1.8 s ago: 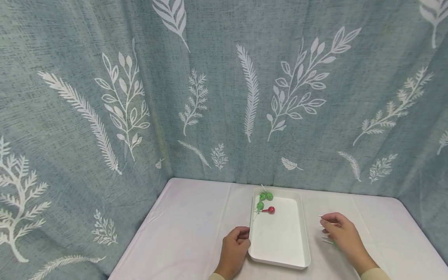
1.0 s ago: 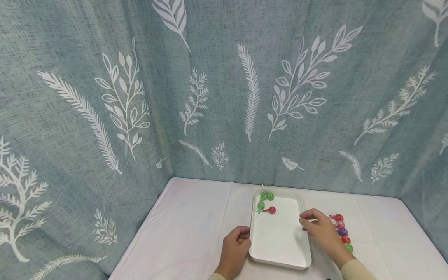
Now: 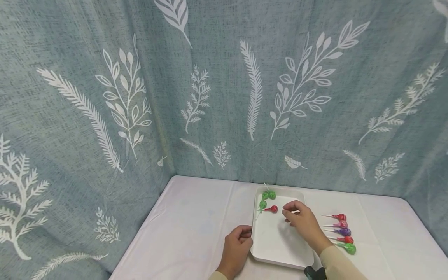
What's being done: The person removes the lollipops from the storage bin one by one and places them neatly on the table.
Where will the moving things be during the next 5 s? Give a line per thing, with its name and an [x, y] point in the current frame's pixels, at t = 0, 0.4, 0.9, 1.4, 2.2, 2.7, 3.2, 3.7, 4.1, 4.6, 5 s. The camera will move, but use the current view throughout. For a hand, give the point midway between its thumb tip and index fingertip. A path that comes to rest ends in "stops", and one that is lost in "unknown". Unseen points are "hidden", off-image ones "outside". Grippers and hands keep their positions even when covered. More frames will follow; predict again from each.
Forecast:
green lollipop: [272, 194] [272, 194] [272, 194] [272, 194] [272, 194] [271, 198] [274, 200] [278, 198] [278, 199] [281, 193] [281, 193]
right hand: [273, 207] [268, 205] [266, 201] [267, 198] [262, 196] [260, 200] [263, 201] [267, 198] [267, 197] [271, 190] [271, 190]

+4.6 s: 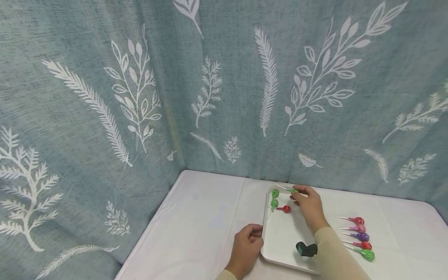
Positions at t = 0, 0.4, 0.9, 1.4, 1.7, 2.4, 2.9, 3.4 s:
green lollipop: [294, 192] [294, 192] [295, 197] [298, 201] [302, 204] [311, 210] [320, 214] [331, 221]
right hand: [282, 188] [282, 188] [284, 193] [286, 197] [289, 199] [298, 203] [307, 208] [318, 214]

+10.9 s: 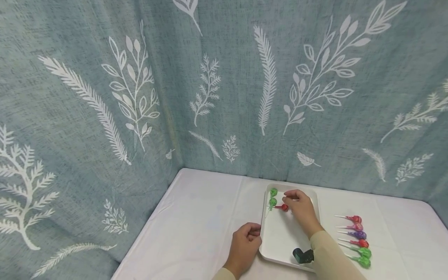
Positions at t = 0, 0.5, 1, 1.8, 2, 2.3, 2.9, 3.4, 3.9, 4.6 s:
green lollipop: [274, 192] [274, 192] [272, 193] [274, 198] [276, 199] [282, 197] [291, 200] [294, 205] [302, 208] [314, 215]
right hand: [274, 195] [269, 191] [263, 191] [262, 196] [265, 195] [271, 191] [279, 195] [282, 200] [289, 204] [299, 209]

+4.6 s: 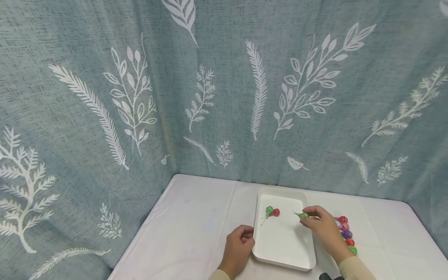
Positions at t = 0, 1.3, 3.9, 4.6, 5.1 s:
green lollipop: [303, 215] [324, 228] [348, 269] stops
right hand: [290, 211] [311, 224] [339, 260] [342, 260] unknown

